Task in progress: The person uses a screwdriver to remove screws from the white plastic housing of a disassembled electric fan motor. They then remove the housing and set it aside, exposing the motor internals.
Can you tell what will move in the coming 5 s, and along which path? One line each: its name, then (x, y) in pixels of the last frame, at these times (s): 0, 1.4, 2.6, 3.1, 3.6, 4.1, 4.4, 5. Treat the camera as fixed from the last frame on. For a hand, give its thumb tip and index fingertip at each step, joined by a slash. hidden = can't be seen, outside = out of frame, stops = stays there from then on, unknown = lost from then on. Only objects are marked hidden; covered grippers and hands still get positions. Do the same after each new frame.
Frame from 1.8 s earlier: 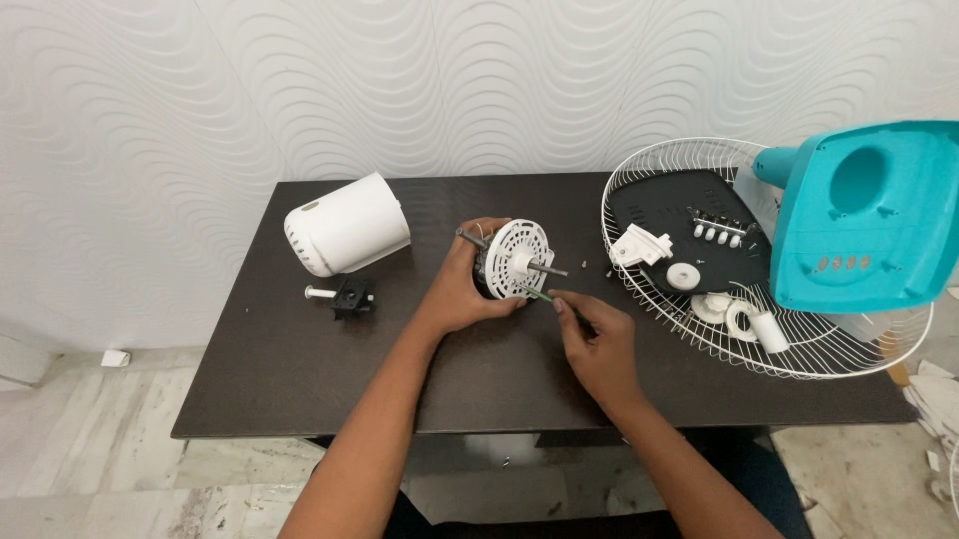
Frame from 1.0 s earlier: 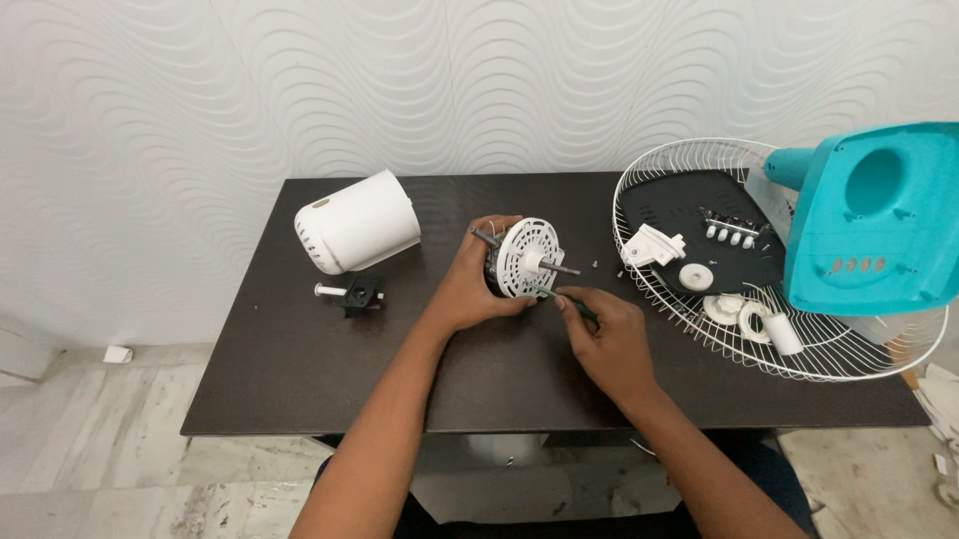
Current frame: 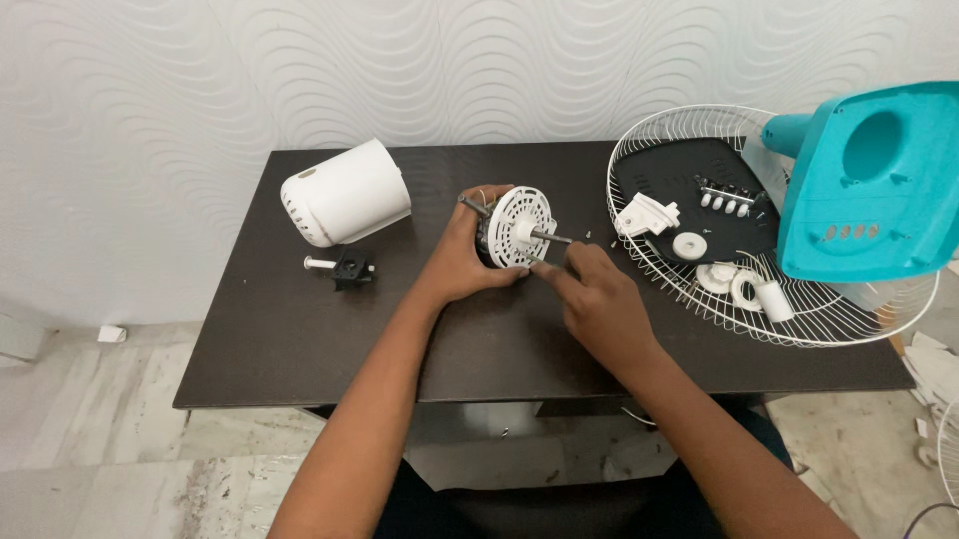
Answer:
green-handled screwdriver: (538, 265) (538, 267) hidden hidden (557, 279) (581, 256) (580, 246) (584, 239)
left hand: (523, 271)/(508, 192) (525, 276)/(510, 193) (520, 264)/(509, 194) (520, 264)/(505, 196) (522, 255)/(487, 189) (530, 266)/(505, 202) stops
right hand: (563, 284)/(540, 264) (552, 280)/(548, 261) (553, 276)/(547, 256) (536, 287)/(550, 269) (548, 286)/(555, 268) (569, 261)/(574, 251) (572, 249)/(570, 240) (577, 241)/(574, 236)

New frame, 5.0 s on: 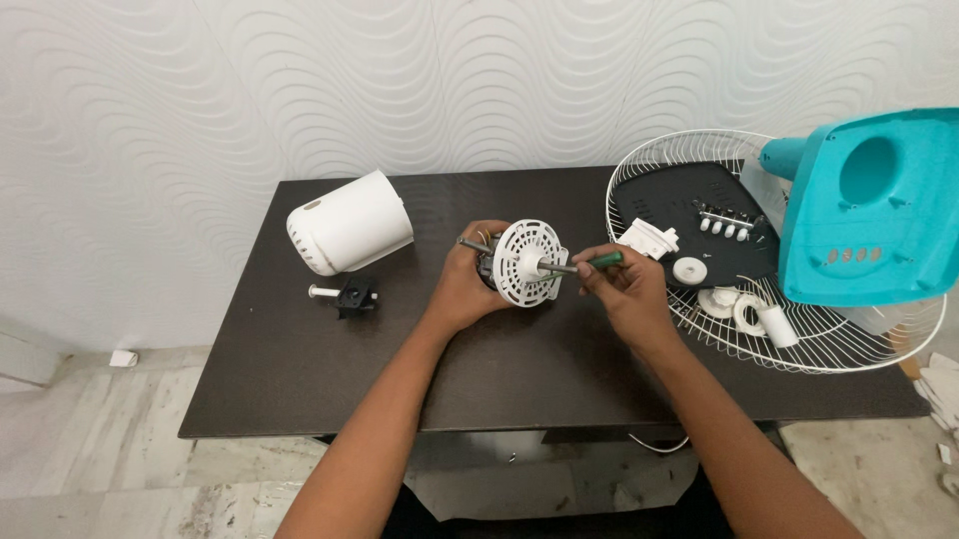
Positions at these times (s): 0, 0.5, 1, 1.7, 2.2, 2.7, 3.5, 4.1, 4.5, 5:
green-handled screwdriver: (584, 265) (585, 268) (576, 289) (567, 288) (559, 291) (555, 296) (547, 294) (553, 298) (546, 307) (557, 309)
right hand: (577, 267)/(575, 262) (577, 273)/(573, 265) (574, 293)/(568, 283) (579, 297)/(568, 281) (569, 304)/(565, 286) (559, 303)/(567, 294) (557, 311)/(554, 295) (554, 310)/(558, 296) (573, 314)/(555, 303) (552, 314)/(554, 302)

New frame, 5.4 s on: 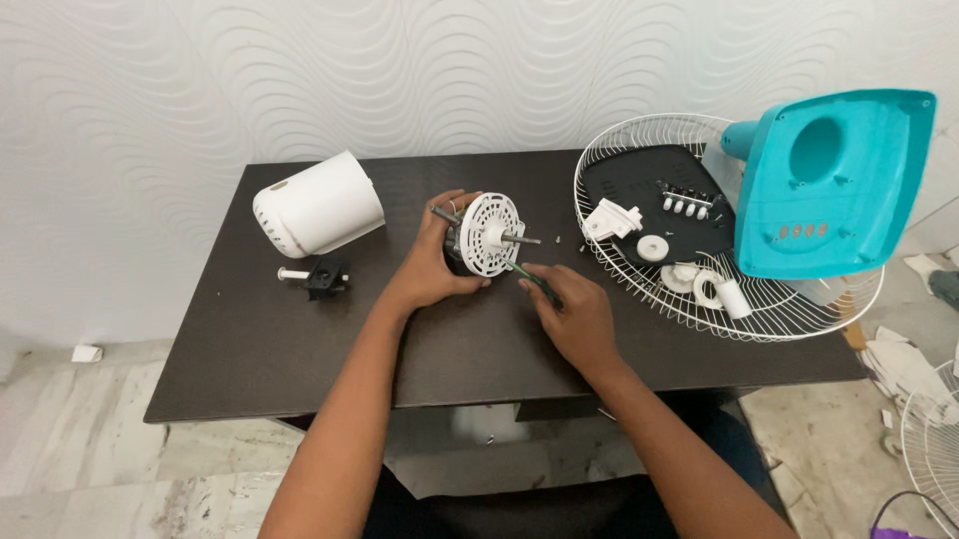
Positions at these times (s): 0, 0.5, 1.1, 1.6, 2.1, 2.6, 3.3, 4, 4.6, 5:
green-handled screwdriver: (535, 280) (527, 281) (526, 281) (526, 282) (522, 277) (518, 278) stops

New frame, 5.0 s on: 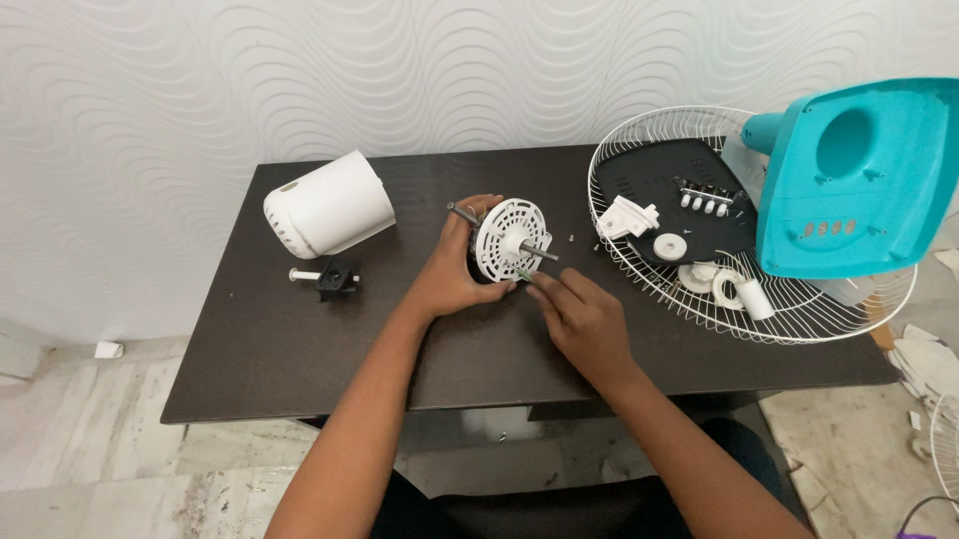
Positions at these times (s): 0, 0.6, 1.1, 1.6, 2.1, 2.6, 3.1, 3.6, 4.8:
green-handled screwdriver: (529, 279) (529, 276) (531, 278) (532, 274) (530, 274) (536, 266) (558, 287) (560, 272) (547, 261)
left hand: (511, 289)/(499, 202) (512, 291)/(499, 201) (513, 293)/(499, 202) (518, 288)/(504, 202) (520, 290)/(505, 202) (524, 291)/(511, 204) (488, 278)/(486, 181) (513, 286)/(493, 189) (512, 289)/(490, 191)
right hand: (532, 293)/(535, 275) (543, 291)/(534, 273) (544, 290)/(538, 273) (536, 287)/(544, 281) (535, 287)/(557, 288) (546, 296)/(544, 283) (549, 290)/(551, 279) (559, 280)/(554, 264) (558, 252)/(544, 256)

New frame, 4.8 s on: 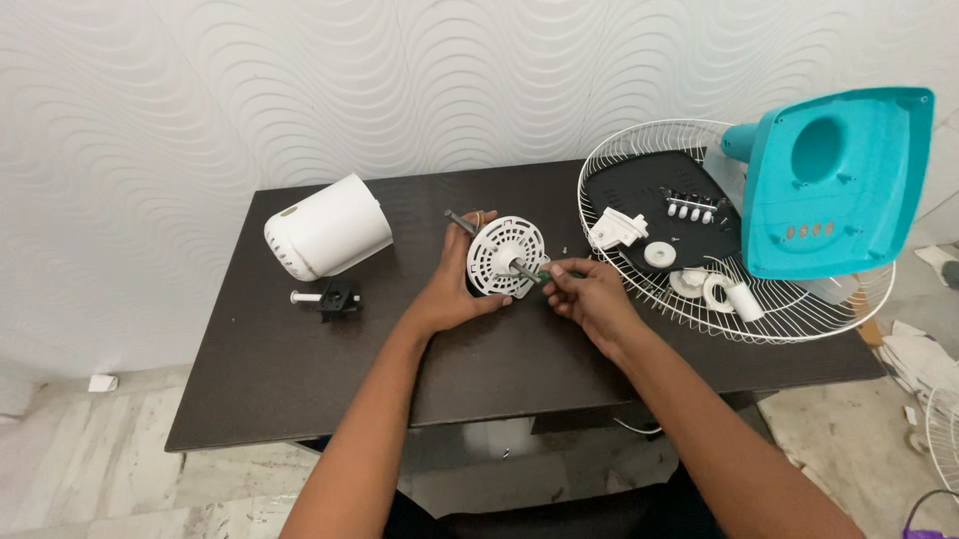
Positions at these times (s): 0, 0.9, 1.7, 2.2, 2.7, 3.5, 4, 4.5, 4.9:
fan motor with white vented housing: (505, 256) (507, 261) (482, 248) (480, 246) (480, 248) (484, 249) stops
green-handled screwdriver: (542, 275) (546, 271) (567, 301) (535, 277) (525, 276) (550, 281) stops
left hand: (510, 304)/(485, 210) (509, 311)/(491, 218) (499, 296)/(461, 213) (502, 287)/(456, 215) (501, 293)/(459, 217) (499, 289)/(463, 220) (496, 290)/(467, 222) stops
right hand: (552, 267)/(539, 271) (554, 259)/(544, 270) (578, 266)/(570, 288) (503, 275)/(507, 267) (498, 273)/(499, 271) (552, 276)/(543, 273) stops

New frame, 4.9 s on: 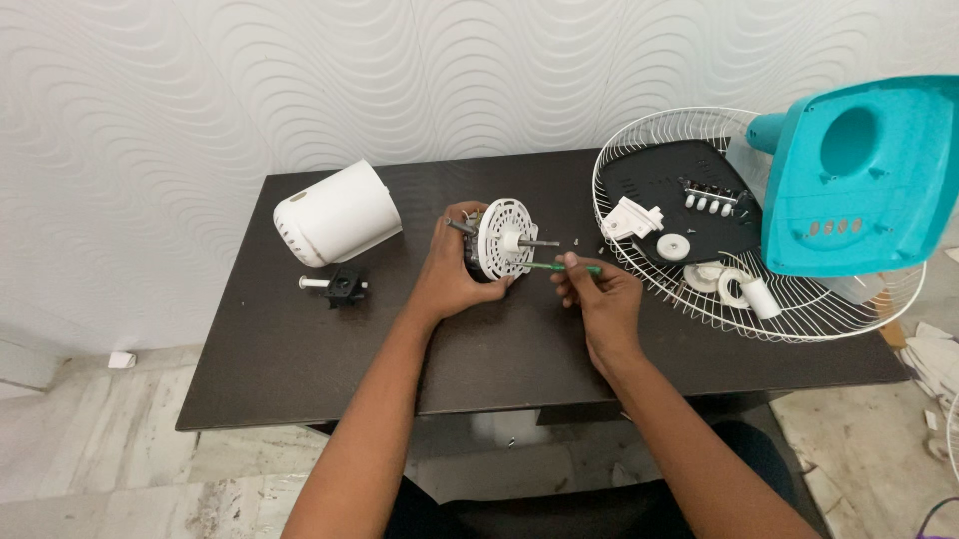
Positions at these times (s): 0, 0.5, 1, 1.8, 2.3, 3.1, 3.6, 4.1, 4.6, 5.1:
right hand: (567, 260)/(556, 265) (567, 260)/(562, 243) (561, 274)/(569, 237) (570, 261)/(572, 245) (576, 257)/(580, 248) (566, 262)/(568, 254) (561, 284)/(555, 266) (557, 272)/(554, 262) (555, 272)/(551, 263) (556, 274)/(546, 256)

